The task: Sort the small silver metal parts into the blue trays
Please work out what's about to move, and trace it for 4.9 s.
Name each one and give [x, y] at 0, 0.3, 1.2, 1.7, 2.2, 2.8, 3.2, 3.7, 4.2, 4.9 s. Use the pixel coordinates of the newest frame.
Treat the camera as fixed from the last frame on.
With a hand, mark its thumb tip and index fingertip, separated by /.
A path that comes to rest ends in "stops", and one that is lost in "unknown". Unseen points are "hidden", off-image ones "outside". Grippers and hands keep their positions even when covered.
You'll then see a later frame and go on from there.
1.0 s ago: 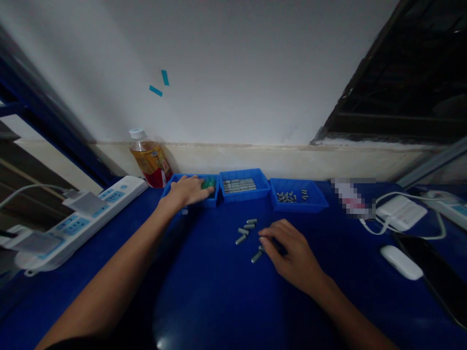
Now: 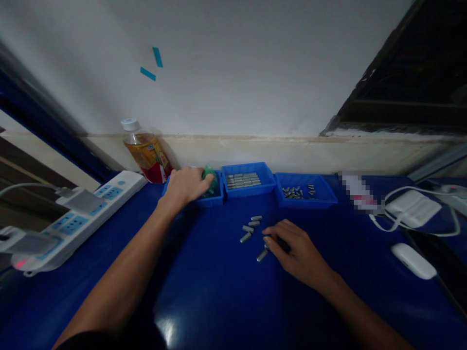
large bunch of green plastic bags: [208, 180] [208, 181] [240, 215] [233, 228] [232, 228] [238, 234] [239, 244] [229, 248] [229, 247] [242, 255]
small bunch of green plastic bags: hidden hidden hidden [199, 194] [199, 194] [199, 194] [199, 194] [204, 192] [204, 191] [243, 225]
left hand: [211, 175]/[201, 180] [207, 171]/[199, 178] [241, 194]/[233, 206] [239, 208]/[230, 218] [238, 207]/[228, 218] [246, 213]/[236, 221] [265, 225]/[261, 225] [208, 182]/[199, 184] [211, 195]/[208, 190] [266, 223]/[263, 219]
right hand: [267, 238]/[263, 238] [268, 237]/[263, 237] [267, 237]/[263, 236] [268, 236]/[263, 234] [262, 254]/[257, 221] [261, 254]/[257, 220] [259, 252]/[261, 212] [267, 254]/[263, 221] [267, 258]/[261, 221] [311, 206]/[308, 203]

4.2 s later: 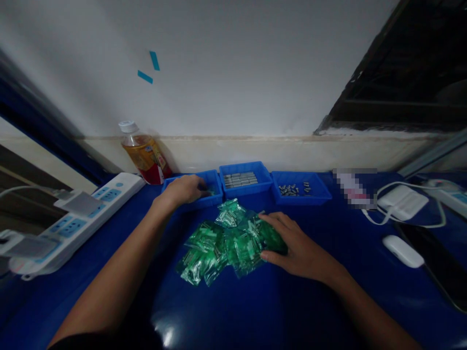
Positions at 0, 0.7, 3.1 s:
blue plastic tray: [301, 188] [301, 188] [275, 206]
large bunch of green plastic bags: [228, 243] [236, 253] [236, 253]
small bunch of green plastic bags: [202, 191] [241, 223] hidden
left hand: [209, 194]/[206, 190] [263, 219]/[260, 216] [233, 191]/[249, 186]
right hand: [264, 253]/[258, 218] [306, 201]/[303, 199] [303, 214]/[315, 206]

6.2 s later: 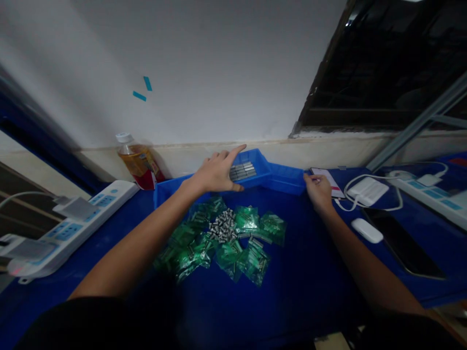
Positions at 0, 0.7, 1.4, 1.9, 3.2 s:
blue plastic tray: [247, 169] [257, 213] [252, 214] [243, 209] [235, 212]
bunch of silver metal pins: [242, 171] [253, 216] [256, 215] [251, 215] [246, 224]
left hand: [241, 192]/[244, 149] [252, 248]/[254, 189] [247, 229]/[247, 203] [250, 235]/[243, 205] [244, 233]/[246, 220]

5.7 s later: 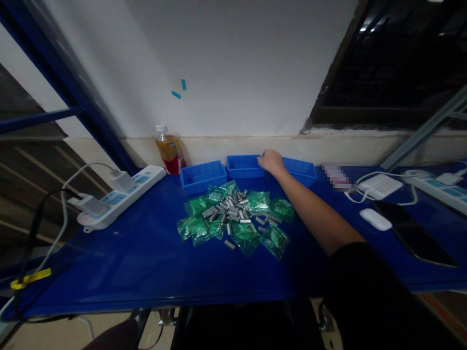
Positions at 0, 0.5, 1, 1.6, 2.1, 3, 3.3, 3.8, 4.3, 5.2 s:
blue plastic tray: [246, 166] [248, 168] [250, 168] [249, 170] [250, 170] [259, 192] stops
blue plastic tray: [204, 177] [204, 177] [204, 177] [207, 169] [208, 167] [213, 180] stops
small green plastic bag: hidden hidden hidden hidden hidden hidden [233, 189] [242, 184] [243, 183] [244, 181]
right hand: [259, 158]/[263, 157] [262, 160]/[266, 164] [262, 164]/[267, 162] [266, 163]/[267, 160] [267, 166]/[266, 161] [273, 169]/[275, 171] [251, 180]/[251, 178] [246, 178]/[246, 179] unknown

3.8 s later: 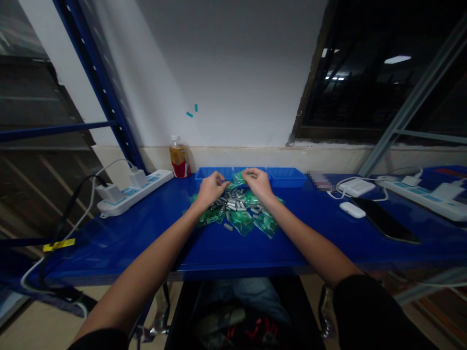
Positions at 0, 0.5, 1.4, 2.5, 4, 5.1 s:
small green plastic bag: [239, 179] [239, 177] [240, 173] [209, 171] stops
small green plastic bag: hidden hidden hidden hidden [228, 181] [212, 168]
left hand: [227, 183]/[225, 182] [231, 193]/[233, 190] [238, 182]/[239, 182] [211, 185]/[207, 189] [227, 172]/[226, 178] [211, 169]/[208, 162]

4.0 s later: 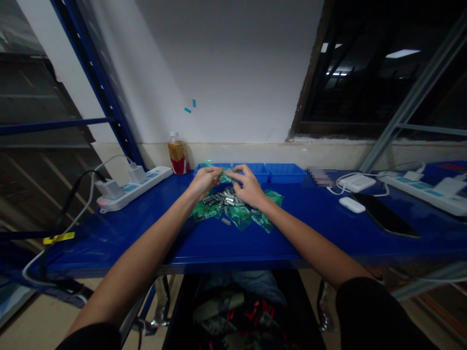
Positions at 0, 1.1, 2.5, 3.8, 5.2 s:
small green plastic bag: [226, 176] [211, 163] [214, 155] hidden hidden
left hand: [225, 166]/[224, 173] [210, 164]/[206, 157] [214, 160]/[213, 159] [225, 179]/[226, 181] [222, 190]/[227, 190]
right hand: [235, 182]/[225, 175] [237, 180]/[233, 179] [234, 182]/[232, 174] [233, 188]/[231, 181] [248, 173]/[246, 171]

